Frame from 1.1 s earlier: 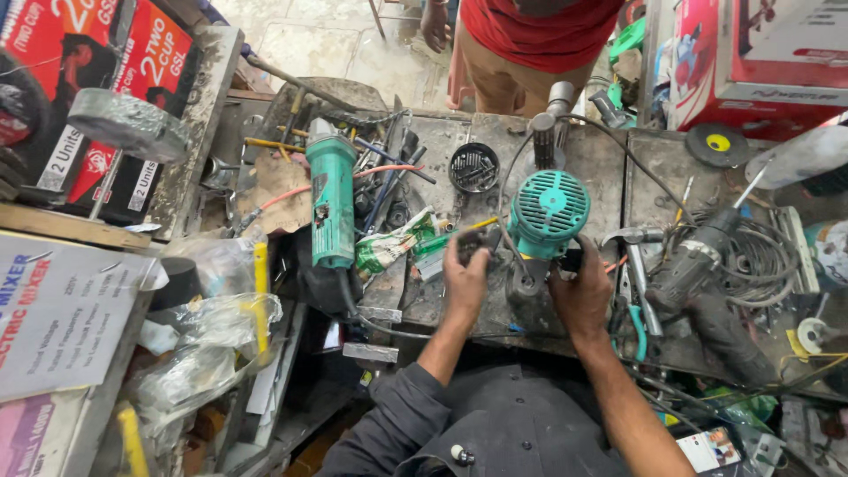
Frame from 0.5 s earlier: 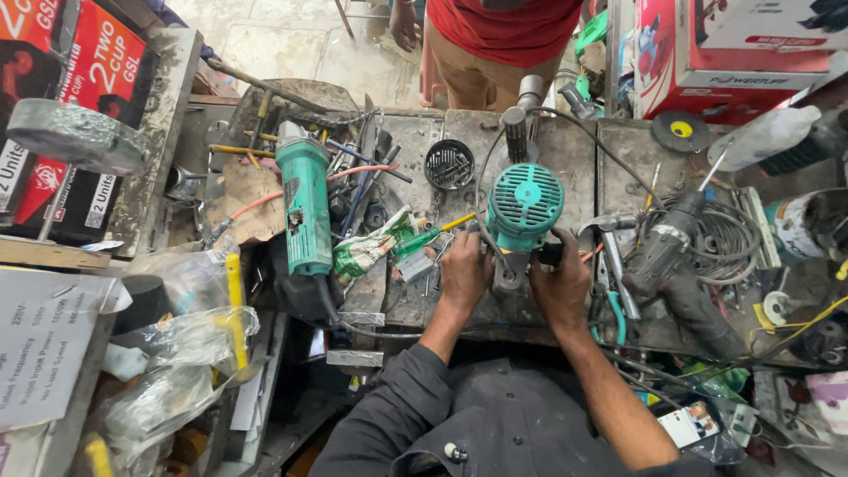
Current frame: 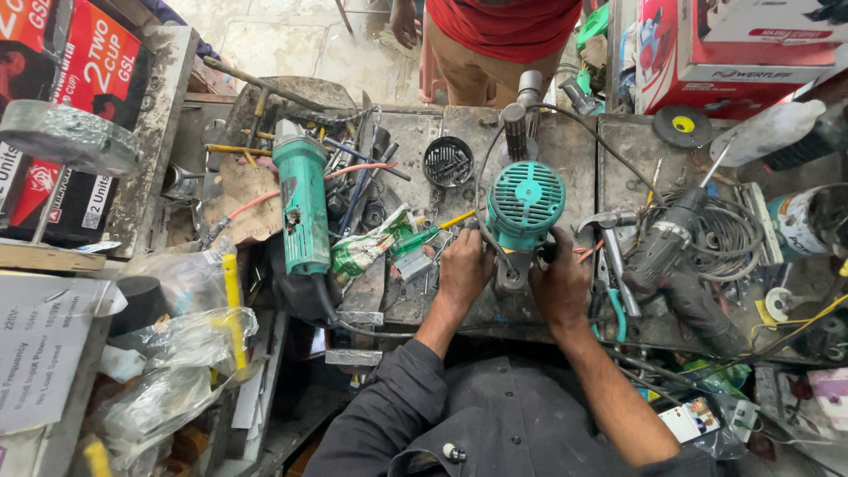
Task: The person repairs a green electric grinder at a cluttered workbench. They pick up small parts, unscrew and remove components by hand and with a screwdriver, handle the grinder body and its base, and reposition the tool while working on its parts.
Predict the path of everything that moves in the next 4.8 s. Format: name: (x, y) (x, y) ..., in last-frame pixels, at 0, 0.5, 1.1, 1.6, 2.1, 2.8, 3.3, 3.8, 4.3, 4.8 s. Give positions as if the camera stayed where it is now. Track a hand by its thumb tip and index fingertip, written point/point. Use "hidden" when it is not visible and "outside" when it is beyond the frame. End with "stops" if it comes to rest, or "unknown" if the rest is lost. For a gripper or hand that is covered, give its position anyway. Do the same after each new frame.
black plastic knob: (546, 250) (600, 263) (556, 262) (584, 260) (596, 285) stops
black plastic knob: (482, 249) (477, 252) (474, 252) (445, 179) hidden hidden hidden hidden hidden hidden
left hand: (488, 250)/(479, 243) (487, 250)/(475, 247) (485, 247)/(472, 241) (453, 180)/(447, 171) (447, 154)/(449, 151) (453, 172)/(456, 152) (460, 168)/(461, 161) (465, 161)/(457, 143) (455, 171)/(451, 165) (453, 173)/(442, 163)
right hand: (537, 260)/(553, 227) (574, 256)/(596, 240) (552, 266)/(557, 243) (567, 257)/(575, 242) (577, 277)/(585, 262) stops

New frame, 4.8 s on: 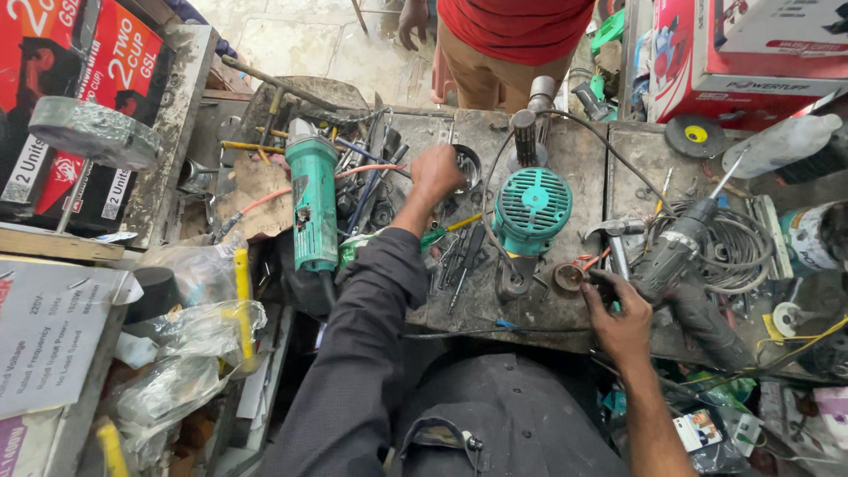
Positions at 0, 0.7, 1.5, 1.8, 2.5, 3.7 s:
black plastic knob: (606, 291) (598, 256) (596, 244) (585, 249) (620, 254) (605, 233)
black plastic knob: hidden (545, 233) (453, 200) (462, 198) (488, 190) (470, 270)
left hand: (463, 175)/(453, 165) (556, 266)/(554, 243) (456, 172)/(462, 175) (460, 176)/(465, 167) (501, 183)/(501, 174) (469, 251)/(477, 239)
right hand: (585, 286)/(595, 269) (568, 255)/(579, 232) (574, 239)/(588, 228) (576, 239)/(583, 229) (604, 252)/(609, 234) (580, 232)/(589, 206)

